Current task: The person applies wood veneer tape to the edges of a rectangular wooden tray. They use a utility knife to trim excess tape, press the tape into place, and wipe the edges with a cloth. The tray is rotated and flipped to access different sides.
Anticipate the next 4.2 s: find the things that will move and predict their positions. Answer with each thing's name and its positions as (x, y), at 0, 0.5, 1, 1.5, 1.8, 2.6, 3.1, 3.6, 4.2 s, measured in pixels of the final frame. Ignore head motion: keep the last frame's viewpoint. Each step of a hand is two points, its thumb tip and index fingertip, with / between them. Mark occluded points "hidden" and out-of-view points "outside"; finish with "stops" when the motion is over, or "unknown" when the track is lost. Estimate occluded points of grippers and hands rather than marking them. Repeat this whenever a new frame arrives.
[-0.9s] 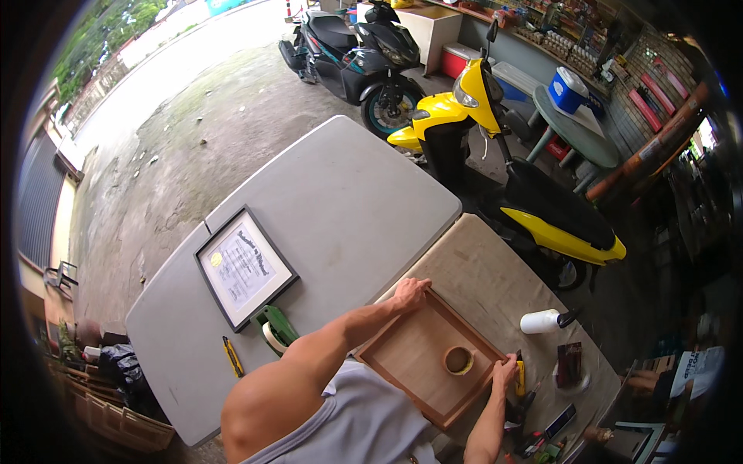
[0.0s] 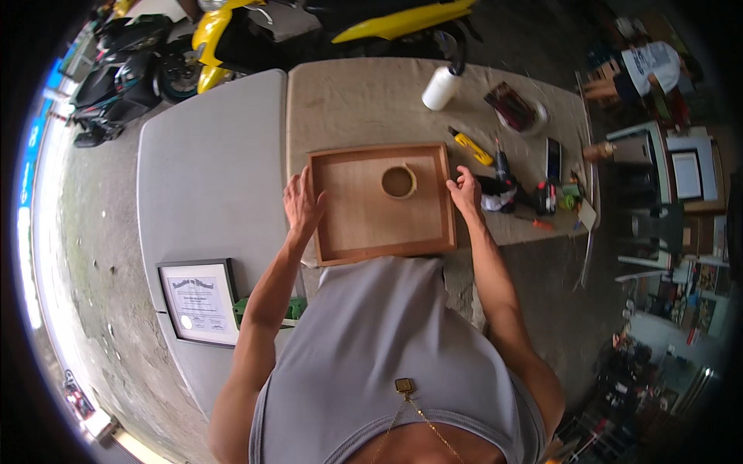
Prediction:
black picture frame with wooden tray-like back: (381, 202) (378, 206) (379, 205) (382, 204) (382, 204) (376, 206) (393, 177) (384, 113) (382, 105)
brown tape roll: (398, 182) (398, 182) (398, 182) (390, 178) (449, 186) (478, 199) stops
black and white cloth: (496, 194) (496, 194) (496, 194) (485, 182) (508, 138) stops
left hand: (323, 193)/(307, 166) (326, 267)/(322, 260) (325, 269)/(320, 261) (406, 189)/(366, 161) (452, 204)/(420, 165) (306, 263)/(297, 271) (276, 198)/(273, 215) (281, 69)/(290, 70) (279, 64)/(288, 60)
right hand: (448, 182)/(458, 168) (449, 242)/(455, 228) (443, 241)/(451, 228) (493, 167)/(490, 162) (470, 188)/(468, 175) (450, 240)/(446, 228) (476, 191)/(478, 179) (471, 70)/(468, 71) (471, 65)/(465, 67)

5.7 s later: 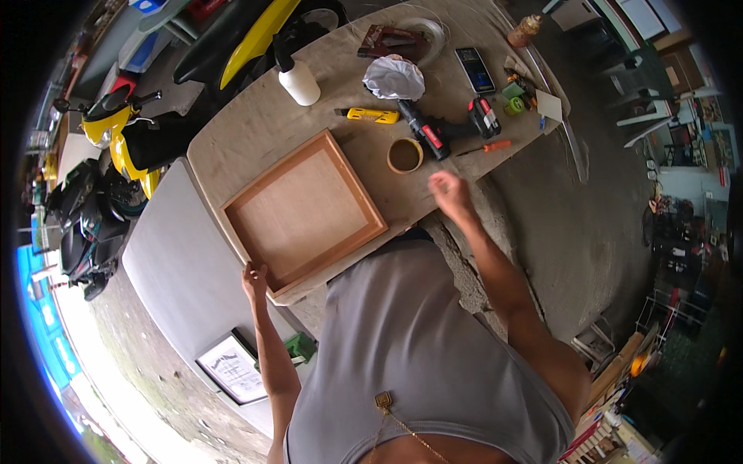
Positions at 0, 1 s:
orange-handled screwdriver: (489, 147) (528, 123)
left hand: (264, 267)/(252, 261) (356, 127)/(346, 123)
right hand: (431, 184)/(432, 179) (513, 145)/(515, 141)

